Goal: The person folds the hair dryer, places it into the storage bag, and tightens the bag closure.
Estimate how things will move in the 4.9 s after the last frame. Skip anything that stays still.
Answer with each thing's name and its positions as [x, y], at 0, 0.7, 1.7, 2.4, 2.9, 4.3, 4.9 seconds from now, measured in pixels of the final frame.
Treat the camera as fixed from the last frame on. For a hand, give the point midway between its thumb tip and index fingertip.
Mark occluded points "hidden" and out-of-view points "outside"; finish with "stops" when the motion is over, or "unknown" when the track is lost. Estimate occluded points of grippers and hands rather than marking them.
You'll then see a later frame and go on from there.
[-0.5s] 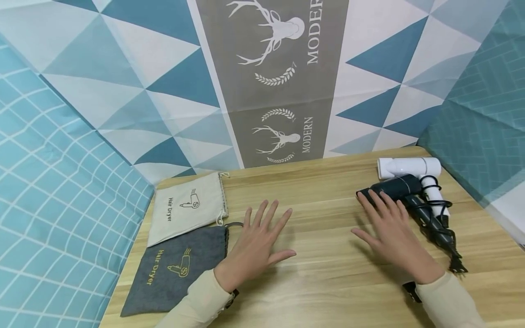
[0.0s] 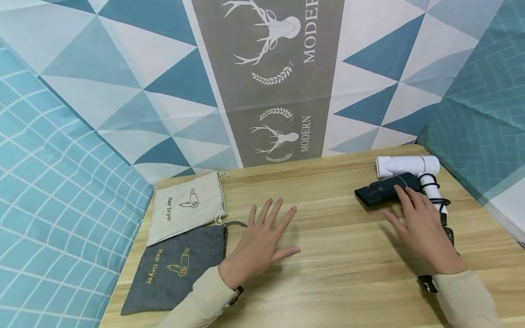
dark teal hair dryer: [402, 187] [402, 187] [400, 196] [384, 191] [367, 196] [346, 198] [344, 210]
right hand: [390, 199] [417, 208] [413, 217] [398, 210] [381, 213] [375, 215] [360, 221]

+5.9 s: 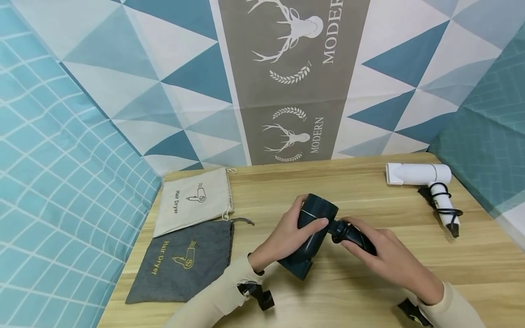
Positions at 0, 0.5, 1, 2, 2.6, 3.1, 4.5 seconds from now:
dark teal hair dryer: [323, 226] [313, 226] [298, 224] [286, 227] [286, 226] [284, 227] [283, 244]
left hand: [318, 209] [306, 208] [288, 195] [278, 201] [276, 201] [270, 202] [262, 219]
right hand: [340, 233] [330, 230] [315, 224] [304, 226] [305, 224] [303, 220] [302, 237]

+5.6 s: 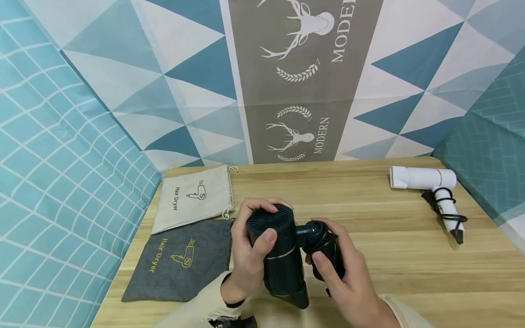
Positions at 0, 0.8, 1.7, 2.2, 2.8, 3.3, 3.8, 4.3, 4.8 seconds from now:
dark teal hair dryer: [294, 250] [294, 253] [273, 226] [272, 223] [273, 222] [274, 227] [278, 244] [278, 251] [277, 256]
left hand: [271, 219] [269, 222] [230, 192] [236, 185] [226, 200] [228, 224] [224, 255] [220, 255] [206, 242]
right hand: [311, 238] [312, 237] [298, 233] [303, 229] [302, 227] [299, 231] [302, 248] [300, 252] [298, 254]

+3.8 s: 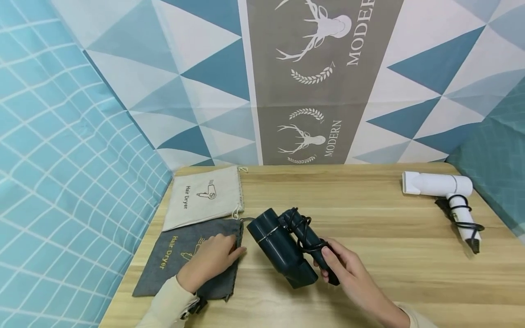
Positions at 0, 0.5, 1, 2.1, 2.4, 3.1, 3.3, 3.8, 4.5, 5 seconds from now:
dark teal hair dryer: [290, 245] [289, 252] [288, 257] [279, 266] [277, 271] [279, 273] [276, 276] [272, 280] [279, 267] [301, 249]
dark gray drawstring bag: [190, 259] [191, 260] [202, 258] [211, 266] [212, 265] [226, 263] [229, 262] [222, 263] [238, 254] [276, 228]
left hand: [234, 254] [230, 254] [217, 241] [235, 241] [235, 238] [244, 242] [246, 245] [244, 249] [253, 246] [284, 224]
right hand: [314, 250] [311, 254] [309, 256] [301, 266] [298, 272] [297, 275] [295, 279] [288, 282] [298, 261] [319, 252]

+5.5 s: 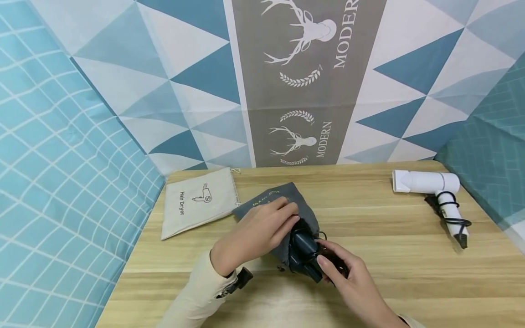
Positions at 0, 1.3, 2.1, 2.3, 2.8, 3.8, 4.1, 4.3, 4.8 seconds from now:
dark gray drawstring bag: [280, 222] [275, 224] [271, 222] [273, 222] [272, 220] [288, 226] [289, 227] [289, 226] [290, 217]
right hand: [314, 250] [311, 250] [319, 276] [313, 281] [313, 273] [316, 245] [316, 242] [314, 241] [309, 234]

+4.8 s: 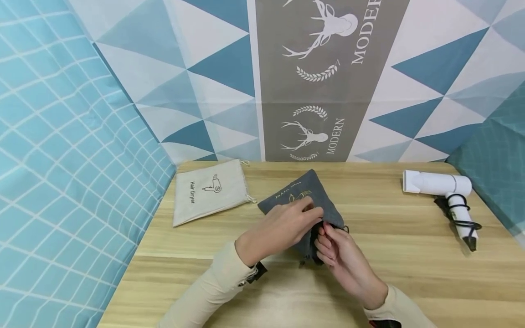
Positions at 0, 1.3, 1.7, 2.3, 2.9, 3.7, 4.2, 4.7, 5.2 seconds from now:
dark gray drawstring bag: [303, 211] [303, 209] [304, 209] [303, 209] [307, 214] [311, 217] [310, 220] [309, 219] [307, 217]
left hand: [313, 221] [310, 218] [318, 220] [310, 211] [324, 238] [332, 257] [285, 259] [276, 259] [276, 264]
right hand: [320, 229] [315, 226] [316, 224] [311, 225] [324, 247] [348, 259] [344, 250] [348, 263] [350, 260]

